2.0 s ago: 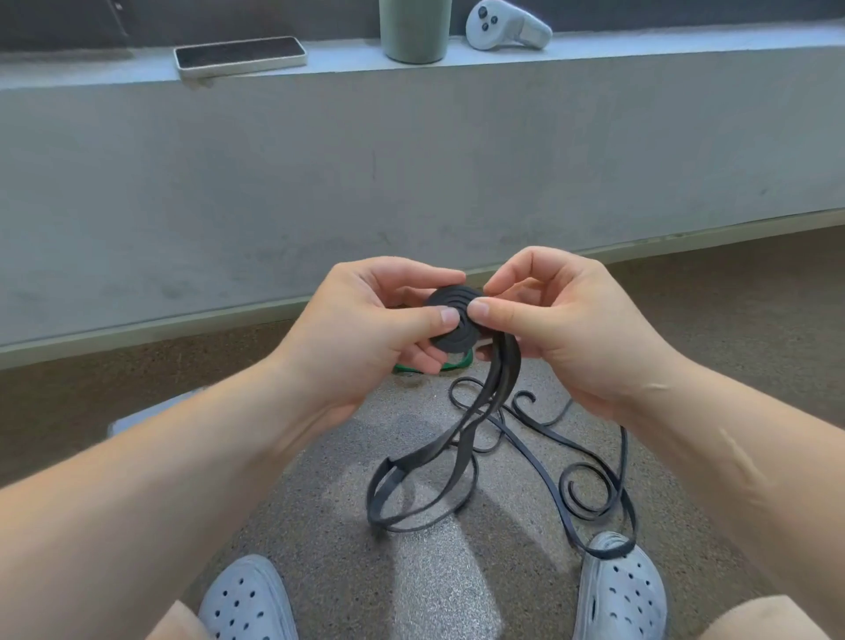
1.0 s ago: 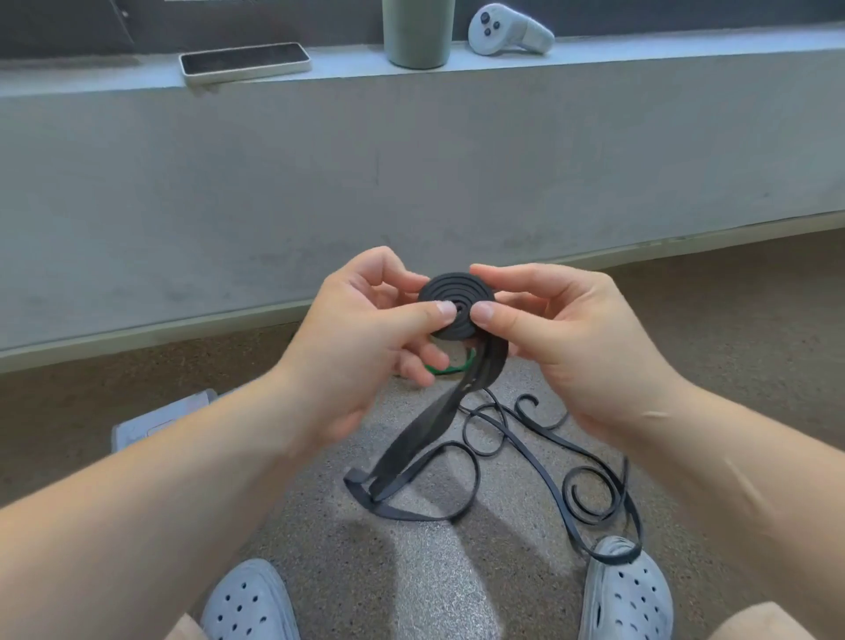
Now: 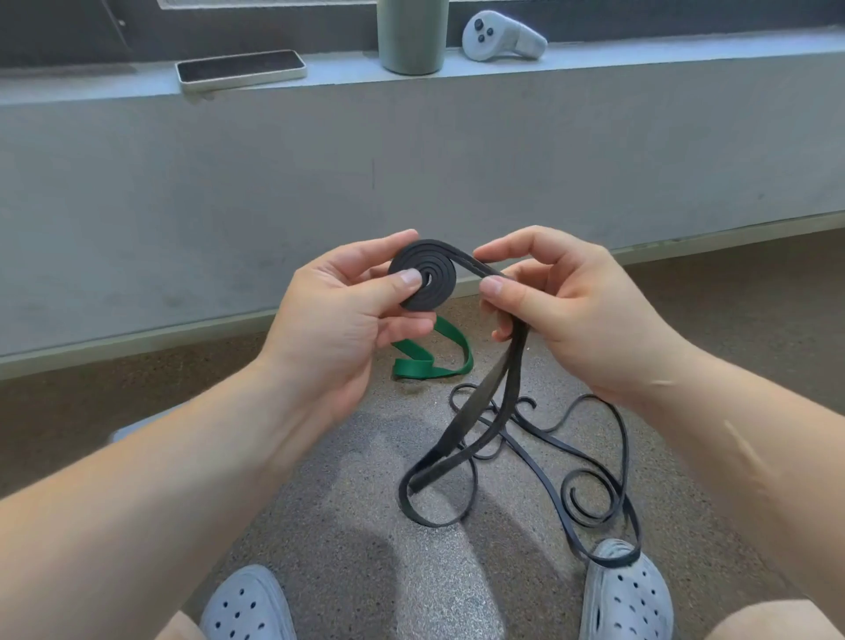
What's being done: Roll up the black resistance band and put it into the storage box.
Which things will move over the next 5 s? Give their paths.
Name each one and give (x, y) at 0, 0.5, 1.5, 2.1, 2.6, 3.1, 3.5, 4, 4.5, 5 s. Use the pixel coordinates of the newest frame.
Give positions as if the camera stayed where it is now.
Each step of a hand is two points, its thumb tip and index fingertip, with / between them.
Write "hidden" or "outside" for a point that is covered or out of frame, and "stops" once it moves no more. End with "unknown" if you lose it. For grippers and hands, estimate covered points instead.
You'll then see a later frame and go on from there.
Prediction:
wide black resistance band: (425, 277) (425, 286) (456, 335) (423, 287) (436, 294) (453, 338) (450, 339) (430, 299) (439, 305) (435, 294)
left hand: (420, 280)/(423, 241) (417, 288)/(413, 255) (454, 329)/(470, 295) (419, 282)/(418, 247) (431, 290)/(411, 265) (448, 327)/(436, 291) (450, 338)/(465, 297) (429, 298)/(427, 257) (435, 305)/(436, 264) (430, 294)/(424, 255)
right hand: (482, 286)/(478, 265) (463, 312)/(471, 305) (469, 323)/(490, 298) (496, 293)/(487, 274) (469, 307)/(482, 301) (482, 325)/(483, 311) (466, 328)/(489, 308) (482, 302)/(477, 255) (483, 320)/(492, 301) (478, 309)/(463, 295)

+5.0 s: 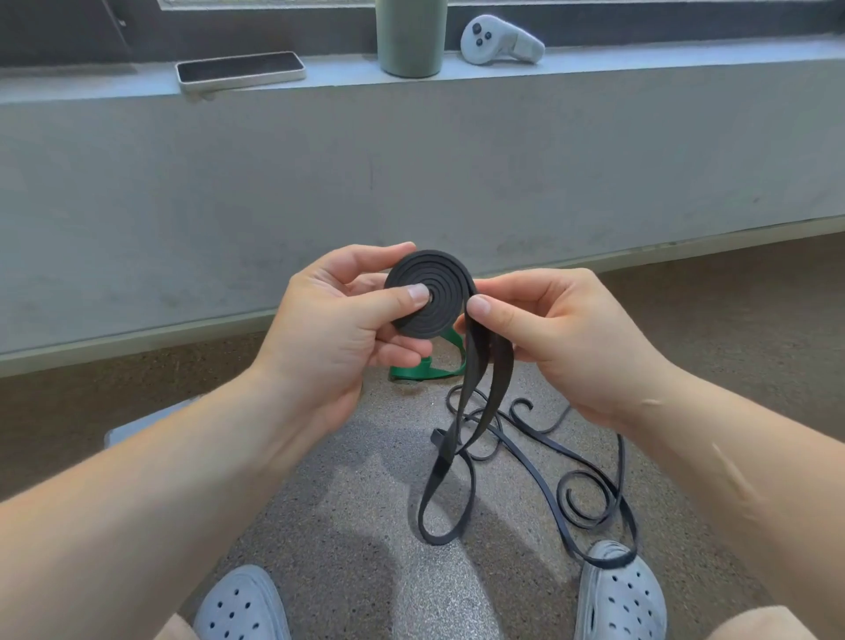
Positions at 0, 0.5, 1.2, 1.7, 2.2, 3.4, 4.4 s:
wide black resistance band: (430, 293) (433, 294) (464, 319) (445, 311) (372, 252) (423, 293) (434, 307)
left hand: (425, 293)/(420, 255) (430, 294)/(419, 257) (444, 333)/(443, 277) (440, 310)/(445, 272) (371, 251)/(361, 214) (418, 289)/(417, 251) (426, 304)/(414, 271)
right hand: (473, 308)/(459, 294) (472, 303)/(481, 300) (491, 308)/(488, 291) (478, 320)/(485, 290) (517, 331)/(491, 301) (499, 313)/(483, 279) (481, 320)/(469, 286)

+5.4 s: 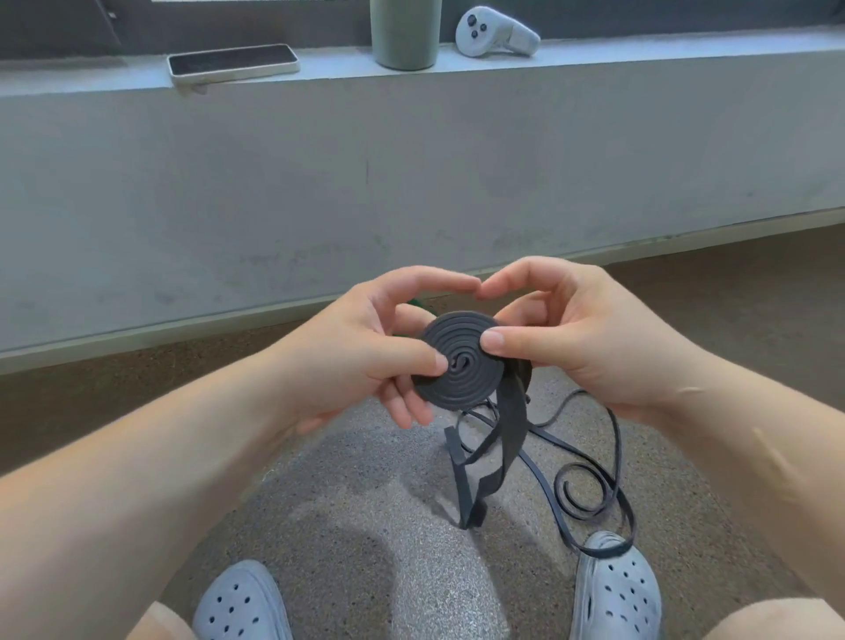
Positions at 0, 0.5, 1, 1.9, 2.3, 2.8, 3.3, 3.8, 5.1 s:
wide black resistance band: (459, 360) (439, 349) (422, 317) (424, 309) (436, 304) (461, 357) (439, 343) (434, 328) (450, 345)
left hand: (450, 366)/(481, 291) (444, 343)/(463, 306) (423, 311)/(434, 268) (422, 296)/(421, 258) (434, 298)/(414, 273) (464, 340)/(487, 297) (442, 332)/(459, 298) (432, 313)/(444, 276) (456, 341)/(475, 283)
right hand: (488, 342)/(483, 303) (480, 365)/(472, 317) (482, 321)/(468, 296) (469, 314)/(472, 324) (470, 306)/(472, 278) (481, 330)/(484, 311) (491, 346)/(479, 305) (494, 330)/(500, 321) (481, 322)/(481, 302)

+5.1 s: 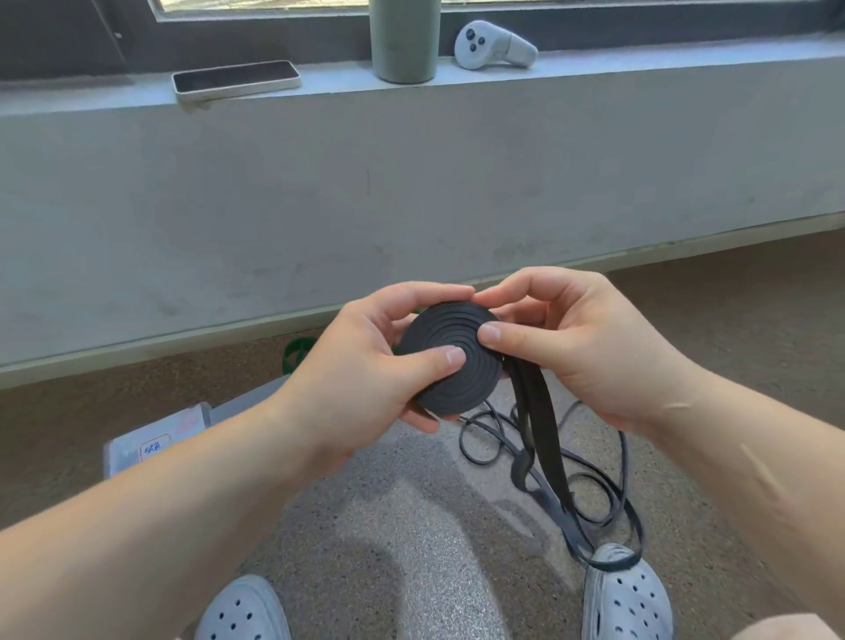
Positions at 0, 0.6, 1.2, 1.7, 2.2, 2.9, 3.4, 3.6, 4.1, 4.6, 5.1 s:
wide black resistance band: (452, 358) (456, 349) (409, 311) (407, 304) (397, 298) (465, 311) (449, 359) (447, 353) (438, 331) (427, 301) (414, 288)
left hand: (457, 354)/(476, 295) (461, 348)/(478, 290) (409, 302)/(415, 256) (404, 294)/(403, 246) (393, 286)/(395, 237) (449, 322)/(432, 290) (449, 358)/(472, 299) (447, 352)/(467, 296) (436, 326)/(446, 267) (425, 301)/(416, 242) (409, 286)/(398, 226)
right hand: (483, 333)/(482, 314) (475, 333)/(480, 306) (497, 322)/(492, 303) (465, 336)/(476, 333) (462, 328)/(475, 329) (507, 300)/(515, 295) (477, 326)/(488, 307) (485, 342)/(478, 309) (486, 314)/(506, 316) (477, 294)/(486, 280) (470, 298)/(469, 264)

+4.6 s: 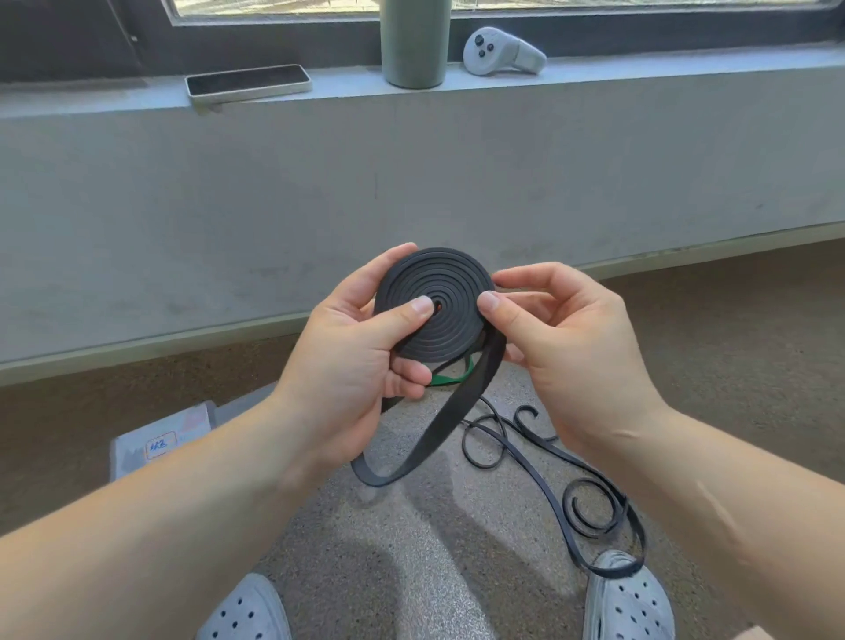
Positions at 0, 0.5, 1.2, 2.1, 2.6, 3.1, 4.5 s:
wide black resistance band: (434, 305) (422, 291) (468, 315) (446, 327) (433, 311) (429, 304) (461, 347)
left hand: (432, 305)/(425, 246) (417, 289)/(408, 230) (451, 316)/(431, 284) (444, 330)/(454, 264) (433, 312)/(434, 249) (428, 303)/(417, 246) (460, 355)/(472, 284)
right hand: (485, 298)/(493, 284) (477, 302)/(476, 268) (506, 295)/(495, 260) (500, 322)/(499, 275) (509, 307)/(507, 298) (480, 314)/(481, 284) (498, 317)/(499, 301)

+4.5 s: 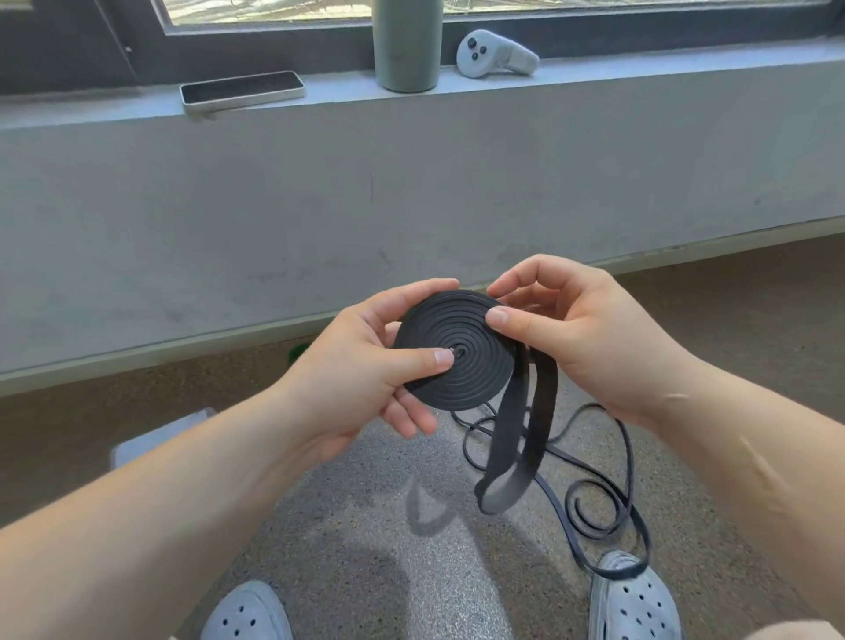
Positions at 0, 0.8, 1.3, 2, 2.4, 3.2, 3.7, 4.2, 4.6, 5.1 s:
wide black resistance band: (456, 350) (422, 323) (414, 338) (422, 313) (431, 307) (453, 376) (457, 403) (436, 363) (435, 354) (380, 307)
left hand: (455, 357)/(466, 287) (420, 331)/(423, 263) (411, 345)/(430, 280) (417, 325)/(421, 251) (430, 313)/(413, 250) (427, 318)/(444, 290) (460, 390)/(489, 330) (430, 348)/(448, 300) (428, 340)/(444, 291) (371, 296)/(367, 251)
right hand: (493, 319)/(494, 303) (498, 332)/(490, 297) (495, 349)/(503, 330) (491, 328)/(477, 308) (487, 304)/(485, 290) (494, 349)/(497, 329) (464, 365)/(492, 340) (490, 353)/(491, 315) (497, 344)/(497, 304) (527, 344)/(541, 341)

